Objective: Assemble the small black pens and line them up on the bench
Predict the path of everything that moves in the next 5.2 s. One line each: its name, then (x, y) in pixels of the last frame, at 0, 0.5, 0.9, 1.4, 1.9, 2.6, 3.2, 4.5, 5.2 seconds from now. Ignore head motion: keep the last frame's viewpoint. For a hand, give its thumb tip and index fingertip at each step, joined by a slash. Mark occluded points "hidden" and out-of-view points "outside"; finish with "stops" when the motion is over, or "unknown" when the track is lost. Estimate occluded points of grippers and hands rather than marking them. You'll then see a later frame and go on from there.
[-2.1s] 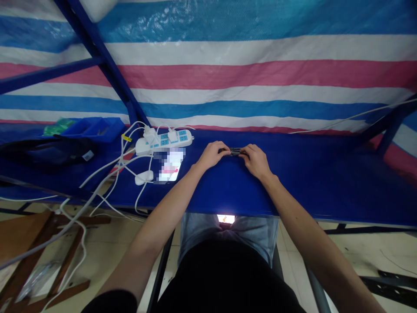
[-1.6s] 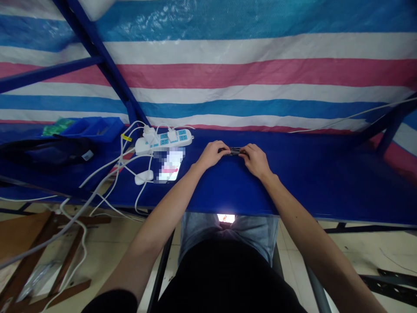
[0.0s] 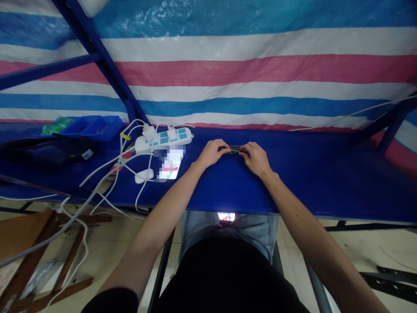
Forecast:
right hand: (241, 151)/(239, 152) (241, 151)/(239, 152) (241, 149)/(240, 152) (239, 149)/(240, 151) (264, 132)/(249, 141) (262, 133)/(253, 145) (265, 131)/(252, 144) (264, 132)/(252, 143) (261, 135)/(252, 145)

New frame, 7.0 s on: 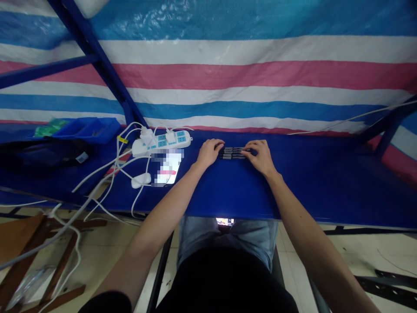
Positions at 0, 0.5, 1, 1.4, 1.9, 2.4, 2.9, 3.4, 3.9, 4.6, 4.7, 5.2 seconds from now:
left hand: (222, 145)/(226, 144) (232, 153)/(232, 153) (232, 160)/(230, 157) (232, 154)/(234, 152) (232, 150)/(230, 156) (230, 148)/(227, 155) (231, 149)/(228, 154) (230, 146)/(224, 155) (231, 147)/(226, 155) (226, 144)/(226, 147) (229, 146)/(227, 150) (234, 153)/(234, 147)
right hand: (242, 150)/(243, 151) (237, 159)/(239, 157) (238, 158)/(238, 158) (240, 153)/(238, 153) (240, 154)/(234, 154) (239, 153)/(235, 151) (240, 153)/(237, 152) (240, 153)/(235, 149) (240, 153)/(236, 152) (246, 150)/(243, 149) (244, 151)/(241, 150) (242, 153)/(240, 153)

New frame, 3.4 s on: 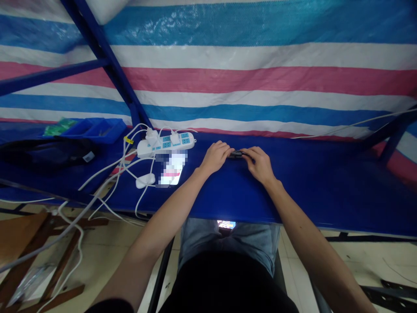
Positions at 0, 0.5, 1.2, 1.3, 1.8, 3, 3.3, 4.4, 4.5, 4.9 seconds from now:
left hand: (234, 149)/(228, 157) (235, 149)/(230, 157) (230, 146)/(230, 149) (233, 148)/(231, 153) (238, 155)/(238, 149) (236, 153)/(236, 153) (233, 148)/(232, 151) (230, 147)/(231, 147) (229, 146)/(230, 145) (231, 150)/(230, 143)
right hand: (244, 155)/(239, 152) (244, 155)/(240, 154) (250, 153)/(247, 151) (247, 154)/(245, 153) (246, 155)/(244, 155) (246, 153)/(246, 157) (267, 141)/(251, 149) (254, 147)/(256, 146) (255, 147)/(256, 147) (256, 146)/(252, 140)

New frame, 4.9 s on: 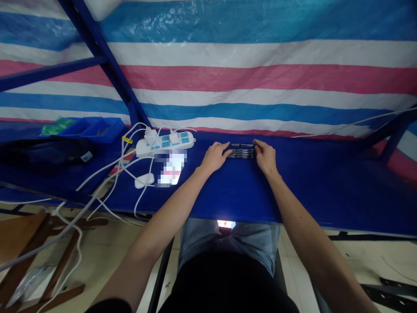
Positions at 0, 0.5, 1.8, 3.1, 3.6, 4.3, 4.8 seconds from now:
left hand: (231, 150)/(230, 142) (228, 148)/(228, 146) (235, 158)/(238, 148) (233, 147)/(227, 160) (231, 148)/(230, 151) stops
right hand: (256, 146)/(252, 140) (251, 148)/(245, 145) (243, 157)/(241, 158) (243, 154)/(239, 155) stops

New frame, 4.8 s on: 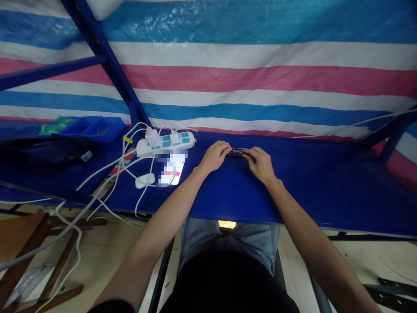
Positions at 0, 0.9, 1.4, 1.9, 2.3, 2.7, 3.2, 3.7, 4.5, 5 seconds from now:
right hand: (244, 154)/(241, 153) (244, 155)/(240, 153) (246, 154)/(242, 151) (246, 154)/(243, 152) (246, 153)/(243, 152) (246, 154)/(242, 152) (254, 150)/(250, 149) (244, 156)/(241, 155) (245, 155)/(243, 155) (250, 149)/(252, 149)

